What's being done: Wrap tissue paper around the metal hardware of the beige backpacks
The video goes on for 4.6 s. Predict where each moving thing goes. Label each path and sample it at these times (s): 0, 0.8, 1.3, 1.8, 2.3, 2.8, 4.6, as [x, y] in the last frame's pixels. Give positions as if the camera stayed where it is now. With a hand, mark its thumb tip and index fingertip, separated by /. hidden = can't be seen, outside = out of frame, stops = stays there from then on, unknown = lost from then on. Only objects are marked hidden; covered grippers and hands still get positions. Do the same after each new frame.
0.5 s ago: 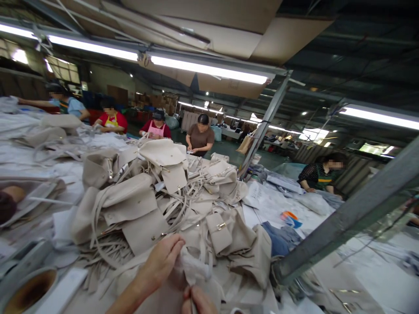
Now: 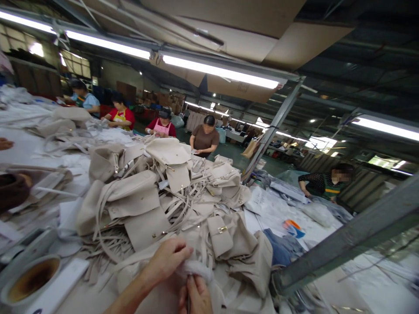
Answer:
beige backpack: [172, 292] [181, 291] [178, 294] [179, 291] [179, 290] [181, 293] [195, 301]
left hand: [191, 249]/[184, 260] [177, 286]/[177, 288] [177, 307]/[177, 301] [175, 297]/[172, 301] [181, 310]/[187, 297] [175, 307]/[167, 293] [199, 274]/[194, 279]
right hand: [187, 269]/[179, 281] [171, 302]/[168, 284] [177, 299]/[181, 273] [182, 294]/[185, 279] [179, 298]/[179, 290] [170, 313]/[173, 299] unknown

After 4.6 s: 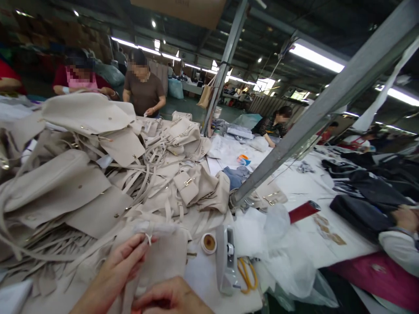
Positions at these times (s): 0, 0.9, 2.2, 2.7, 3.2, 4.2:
beige backpack: [154, 266] [155, 275] [145, 265] [114, 289] [132, 275] [131, 267]
white tissue paper sheet: [203, 277] [203, 277] [185, 268] [142, 292] [146, 280] [136, 283]
left hand: [153, 243]/[153, 246] [149, 231]/[143, 243] [145, 244]/[143, 256] [132, 253]/[131, 257] [136, 265]/[138, 260] outside/[133, 281]

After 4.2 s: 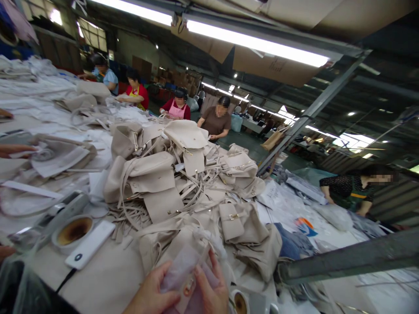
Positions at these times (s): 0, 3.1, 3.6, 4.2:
left hand: [181, 302]/[188, 274] [200, 267]/[193, 271] [192, 256]/[189, 266] [195, 261]/[192, 263]
right hand: [199, 267]/[209, 250] [203, 277]/[202, 265] [195, 263]/[192, 263] [195, 260]/[191, 258]

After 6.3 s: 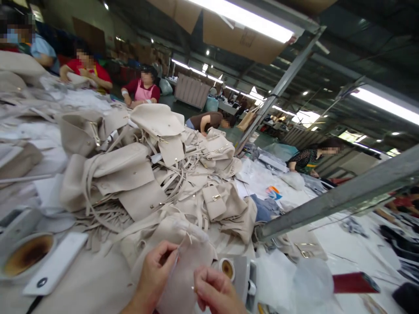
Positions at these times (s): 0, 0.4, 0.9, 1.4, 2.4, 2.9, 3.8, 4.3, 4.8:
beige backpack: [180, 262] [167, 253] [169, 252] [167, 257] hidden hidden [107, 146] [104, 142] [102, 144]
beige backpack: [139, 240] [139, 240] [139, 240] [139, 240] [139, 240] [139, 240] [139, 240] [139, 240] [168, 253]
white tissue paper sheet: [170, 272] [167, 266] [163, 277] [167, 271] hidden hidden hidden hidden hidden
left hand: [180, 251]/[181, 255] [170, 258]/[173, 254] [173, 255]/[173, 258] [171, 257]/[171, 261] unknown
right hand: [191, 277]/[192, 293] [173, 253]/[175, 265] [174, 258]/[174, 255] [176, 257]/[178, 258] unknown

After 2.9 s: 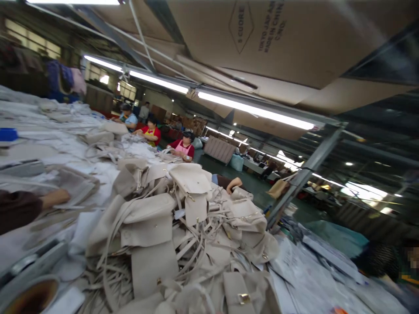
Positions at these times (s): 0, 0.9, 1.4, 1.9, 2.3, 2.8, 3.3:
left hand: [152, 281]/[151, 268] [156, 205]/[157, 191] [148, 205]/[144, 197] outside outside unknown

